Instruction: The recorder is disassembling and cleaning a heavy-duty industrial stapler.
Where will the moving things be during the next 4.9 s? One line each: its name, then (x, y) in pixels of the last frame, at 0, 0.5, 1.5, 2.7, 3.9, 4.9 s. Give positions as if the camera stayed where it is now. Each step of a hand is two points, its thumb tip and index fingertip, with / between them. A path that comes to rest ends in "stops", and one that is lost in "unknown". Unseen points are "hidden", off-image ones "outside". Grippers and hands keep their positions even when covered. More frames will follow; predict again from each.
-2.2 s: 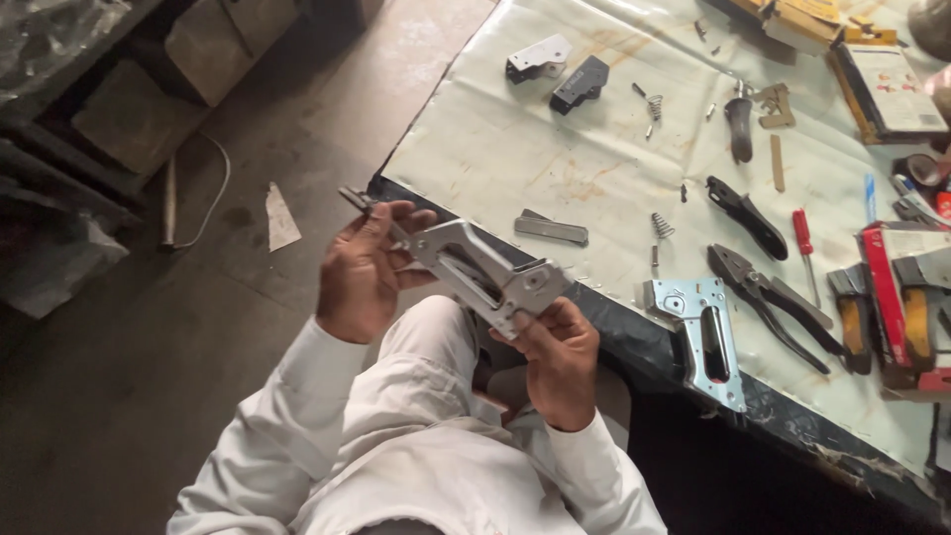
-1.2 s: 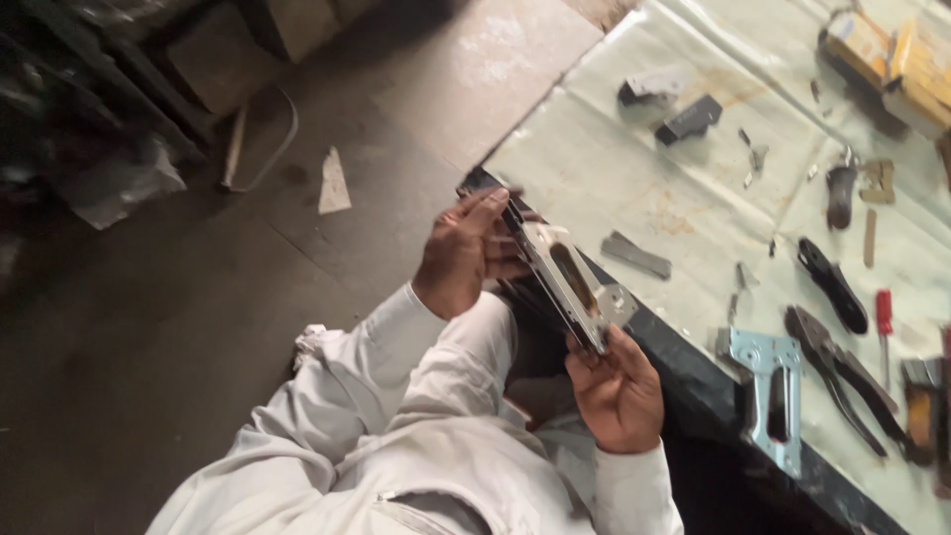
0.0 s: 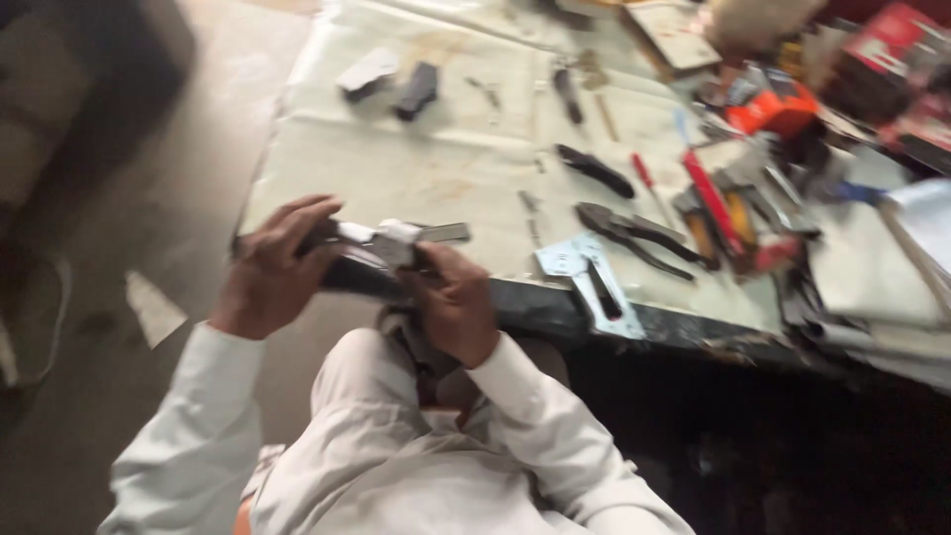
silver stapler body with dark rail: (371, 245) (355, 209) (386, 172) stops
black stapler head cover: (418, 91) (418, 91) (402, 114) (608, 253) (338, 387) (332, 383)
silver stapler head cover: (367, 73) (367, 73) (367, 73) (337, 75) (317, 393) (323, 390)
left hand: (342, 249)/(334, 203) (321, 210)/(321, 184) (315, 122)/(308, 109) (325, 78)/(314, 54) (298, 382)/(315, 358) (294, 383)/(308, 361)
right hand: (401, 272)/(407, 247) (516, 272)/(526, 250) (429, 119)/(402, 82) (619, 266)/(612, 222) (361, 389)/(340, 368) (356, 395)/(324, 380)

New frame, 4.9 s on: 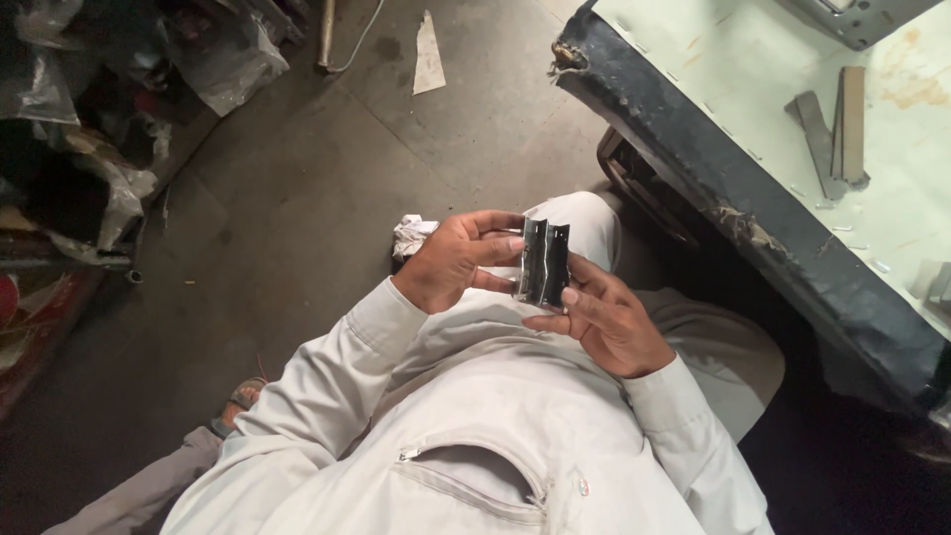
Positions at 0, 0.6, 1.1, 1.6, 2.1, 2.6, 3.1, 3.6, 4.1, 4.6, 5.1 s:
black stapler head cover: (556, 265) (538, 264) (510, 259) (514, 259) stops
silver stapler head cover: (532, 262) (513, 263) (487, 265) (494, 267) (495, 269) (498, 271) (499, 270) (498, 267) (496, 265) (501, 268) (506, 269)
left hand: (515, 240)/(533, 226) (494, 243)/(512, 220) (472, 255)/(493, 224) (480, 260)/(495, 225) (478, 255)/(495, 226) (479, 252)/(495, 227) (480, 252)/(495, 225) (480, 244)/(494, 224) (478, 243)/(492, 215) (484, 251)/(491, 220) (491, 257)/(500, 227)
right hand: (568, 290)/(539, 253) (556, 289)/(523, 256) (535, 287)/(513, 241) (542, 289)/(512, 242) (544, 289)/(510, 245) (546, 292)/(511, 246) (548, 291)/(513, 245) (550, 284)/(517, 242) (546, 285)/(513, 244) (505, 317)/(510, 241) (512, 314)/(524, 237)

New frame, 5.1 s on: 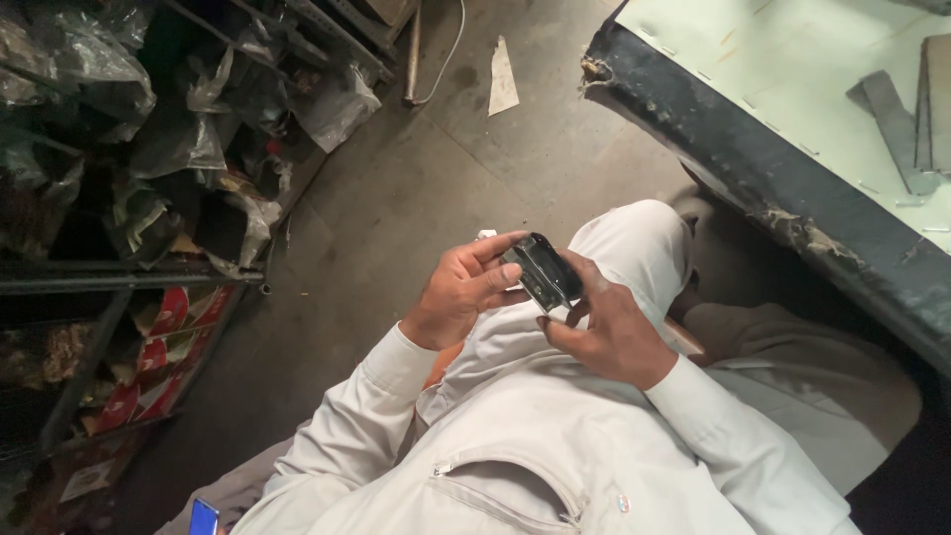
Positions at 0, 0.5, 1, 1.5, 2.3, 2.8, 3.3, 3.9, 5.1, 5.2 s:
silver stapler head cover: (535, 278) (528, 294) (538, 294) (538, 297) (538, 294) (541, 295) (547, 297) stops
right hand: (546, 322)/(553, 245) (555, 328)/(554, 256) (554, 313)/(558, 254) (555, 313)/(561, 254) (593, 305)/(581, 250) (605, 283)/(582, 255) (608, 283)/(588, 253) (608, 279)/(588, 254) (613, 282)/(592, 257) (615, 284)/(592, 257)

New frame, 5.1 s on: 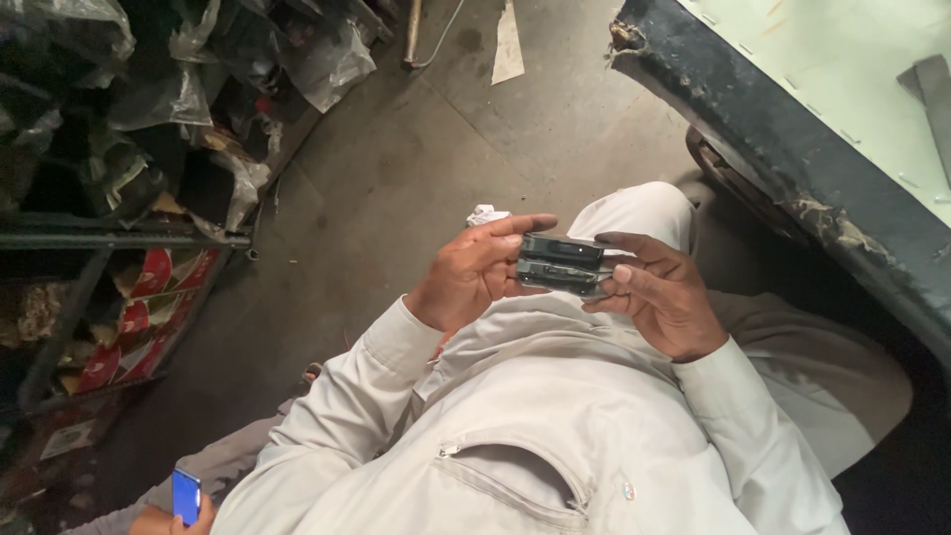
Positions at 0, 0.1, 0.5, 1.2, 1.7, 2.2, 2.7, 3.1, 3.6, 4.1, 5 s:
black stapler head cover: (562, 251) (562, 252) (563, 256) (567, 252) (567, 251) (575, 254) (575, 249) (585, 239) (593, 229) (636, 242) outside
silver stapler head cover: (559, 276) (559, 277) (560, 281) (564, 281) (565, 277) (568, 283) (571, 273) (568, 267) (567, 257) (559, 251) (590, 205)
left hand: (515, 236)/(552, 223) (511, 241)/(552, 224) (518, 252)/(554, 227) (529, 258)/(556, 229) (536, 256)/(558, 229) (538, 263)/(563, 232) (538, 247)/(562, 224) (533, 227)/(562, 221) (529, 222)/(554, 216) (522, 211)/(540, 216) (550, 157)/(568, 152)
right hand: (624, 268)/(602, 240) (625, 269)/(602, 240) (624, 271)/(603, 241) (624, 272)/(603, 241) (625, 267)/(603, 237) (629, 269)/(606, 237) (630, 264)/(611, 246) (632, 258)/(608, 247) (648, 244)/(626, 245) (707, 257)/(670, 260) outside

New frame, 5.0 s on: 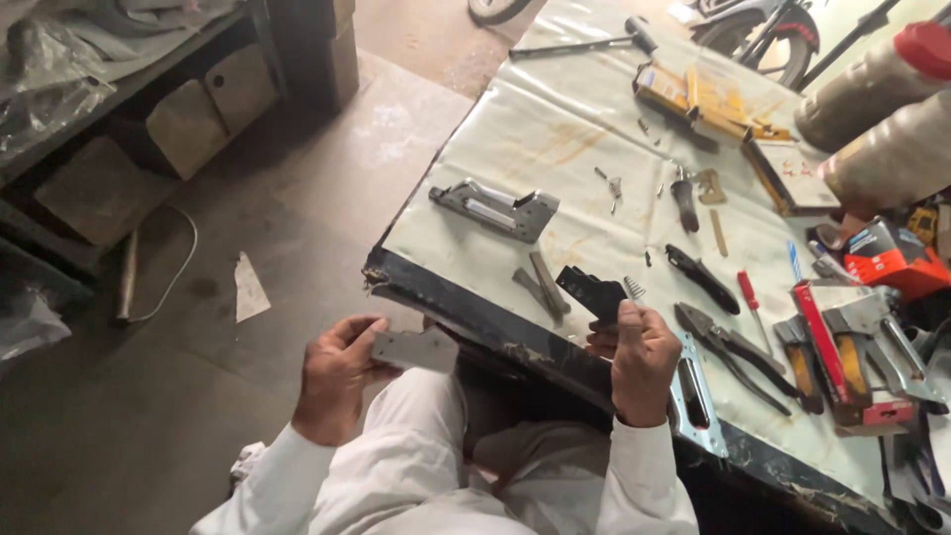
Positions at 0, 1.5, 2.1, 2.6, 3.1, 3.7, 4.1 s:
silver stapler body with dark rail: (498, 210) (501, 200) (504, 199) (504, 192) (501, 178) (526, 157) (554, 153)
black stapler head cover: (593, 293) (548, 206) (554, 205) (581, 186) (550, 186) (624, 159) (624, 159)
silver stapler head cover: (415, 349) (476, 275) stops
left hand: (378, 323)/(387, 319) (481, 158)/(471, 180) (480, 160)/(471, 186) (478, 154)/(474, 180) (480, 145)/(479, 164) (499, 130)/(498, 135) (458, 154)/(459, 141)
right hand: (629, 302)/(611, 311) (569, 193)/(569, 194) (573, 192)/(567, 190) (604, 187)/(600, 183) (591, 192)/(594, 187) (528, 211)/(537, 197) (546, 238)/(557, 222)

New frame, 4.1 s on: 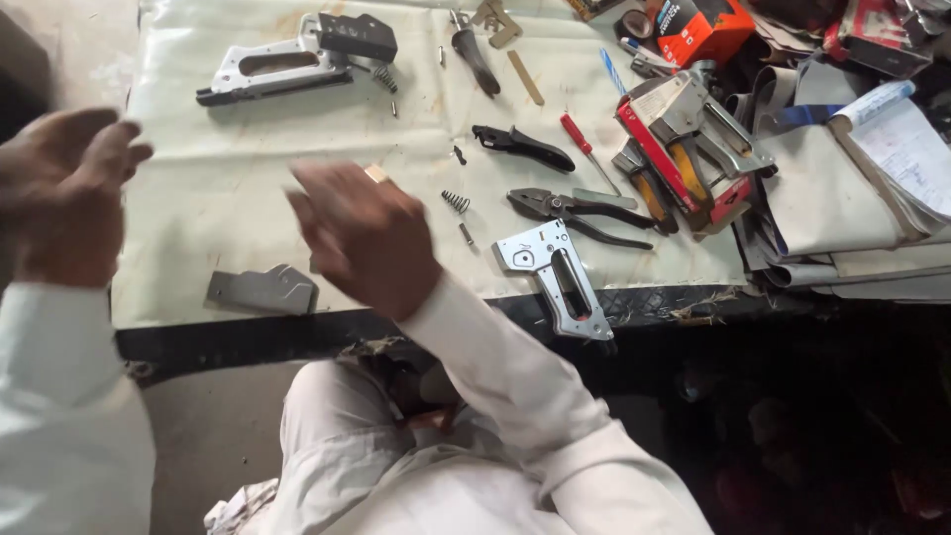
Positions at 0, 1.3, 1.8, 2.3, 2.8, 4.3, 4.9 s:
shiny chrome stapler body: (557, 275) (461, 332) (439, 333) (436, 330) (433, 335) (251, 190) (261, 194)
silver stapler head cover: (262, 291) (262, 291) (262, 291) (262, 291) (262, 291) (378, 264) (311, 270)
left hand: (122, 127)/(117, 105) (437, 332)/(455, 328) (419, 336)/(431, 308) (415, 335)/(426, 302) (410, 338)/(422, 303) (211, 193)/(214, 159) (239, 215)/(302, 212)
right hand: (297, 199)/(299, 170) (508, 359)/(466, 370) (462, 385)/(445, 370) (449, 397)/(440, 382) (448, 400)/(436, 386) (403, 284)/(406, 275) (469, 278)/(468, 258)

